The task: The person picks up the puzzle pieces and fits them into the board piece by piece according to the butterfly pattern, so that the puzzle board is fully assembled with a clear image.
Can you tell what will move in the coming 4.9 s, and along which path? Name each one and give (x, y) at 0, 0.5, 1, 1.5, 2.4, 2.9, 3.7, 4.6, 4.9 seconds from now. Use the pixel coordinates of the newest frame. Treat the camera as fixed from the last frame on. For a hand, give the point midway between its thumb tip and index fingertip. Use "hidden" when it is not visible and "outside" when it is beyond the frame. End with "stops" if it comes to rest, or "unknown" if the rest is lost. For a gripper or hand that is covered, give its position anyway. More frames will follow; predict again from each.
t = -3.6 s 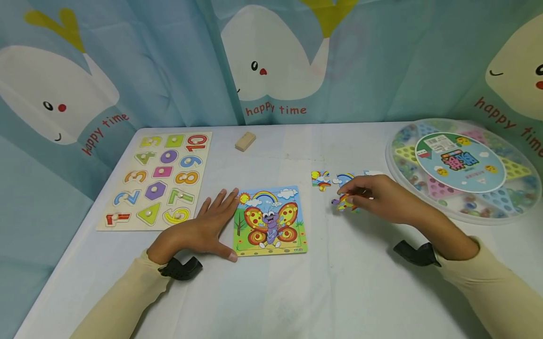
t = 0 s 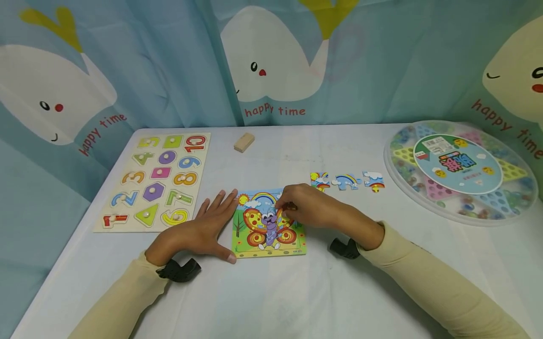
right hand: (289, 213) (289, 214) (290, 211) (295, 200) (324, 172) (330, 170) (324, 176) stops

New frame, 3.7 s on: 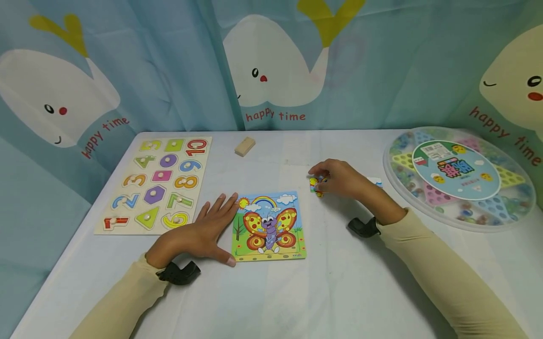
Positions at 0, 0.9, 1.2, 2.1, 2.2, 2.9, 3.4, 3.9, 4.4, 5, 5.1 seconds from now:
sun puzzle piece: (316, 186) (317, 185) (317, 184) (314, 188) (314, 188) (308, 184) (296, 182) (284, 184) (279, 186) (266, 191) (263, 192)
right hand: (324, 181) (322, 183) (321, 182) (321, 183) (321, 184) (318, 176) (306, 173) (293, 176) (286, 178) (274, 181) (272, 182)

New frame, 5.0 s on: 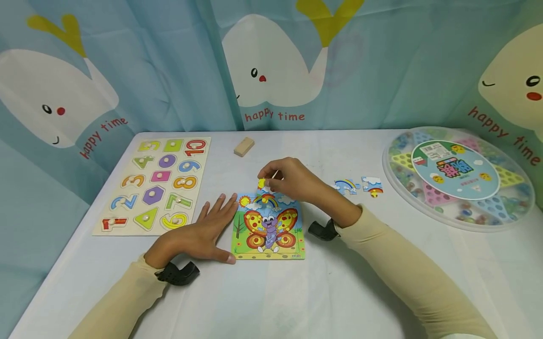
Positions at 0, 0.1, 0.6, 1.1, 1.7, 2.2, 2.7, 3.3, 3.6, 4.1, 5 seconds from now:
sun puzzle piece: (266, 191) (262, 192) (251, 200) (248, 203) stops
right hand: (273, 181) (271, 182) (260, 190) (256, 194) (253, 196) (255, 199) (259, 198) (268, 192) (274, 188) (294, 183) (334, 173)

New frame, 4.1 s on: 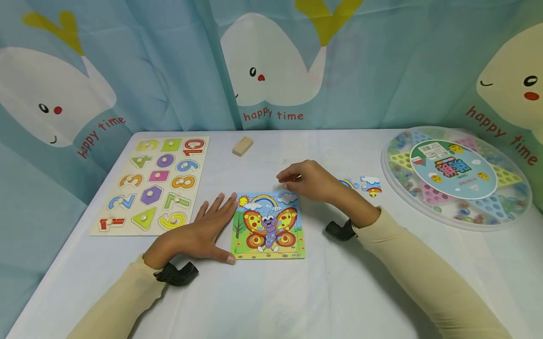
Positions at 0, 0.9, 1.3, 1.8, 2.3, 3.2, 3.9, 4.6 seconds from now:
rainbow puzzle piece: (347, 184) (347, 184) (347, 184) (347, 184) (342, 185) (342, 185) (342, 186) (329, 185)
right hand: (293, 183) (333, 172) (345, 176) (349, 180) (350, 184) (347, 187) (351, 180) (339, 178)

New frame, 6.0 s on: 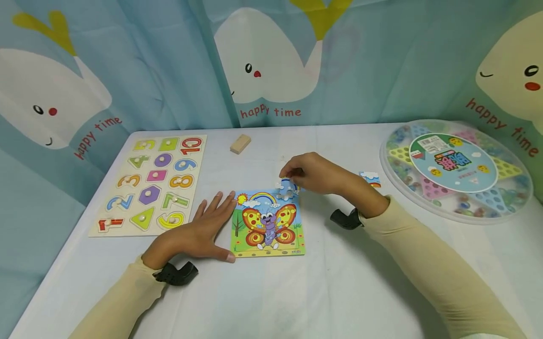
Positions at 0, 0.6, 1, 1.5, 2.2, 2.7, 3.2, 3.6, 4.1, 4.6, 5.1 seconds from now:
rainbow puzzle piece: (287, 187) (273, 193) (266, 198) stops
right hand: (297, 179) (283, 185) (276, 191) (271, 194) (268, 194) (270, 195) (270, 195) (270, 193) (273, 190) (283, 184) (296, 182)

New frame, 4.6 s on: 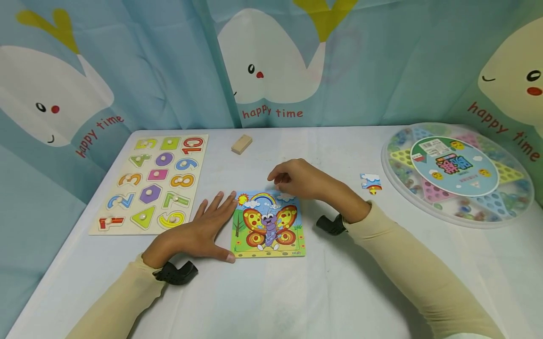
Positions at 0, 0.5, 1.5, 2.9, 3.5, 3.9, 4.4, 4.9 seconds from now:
right hand: (284, 185) (297, 183) (341, 180) (374, 178) (372, 181) (372, 180) (375, 177) (376, 176)

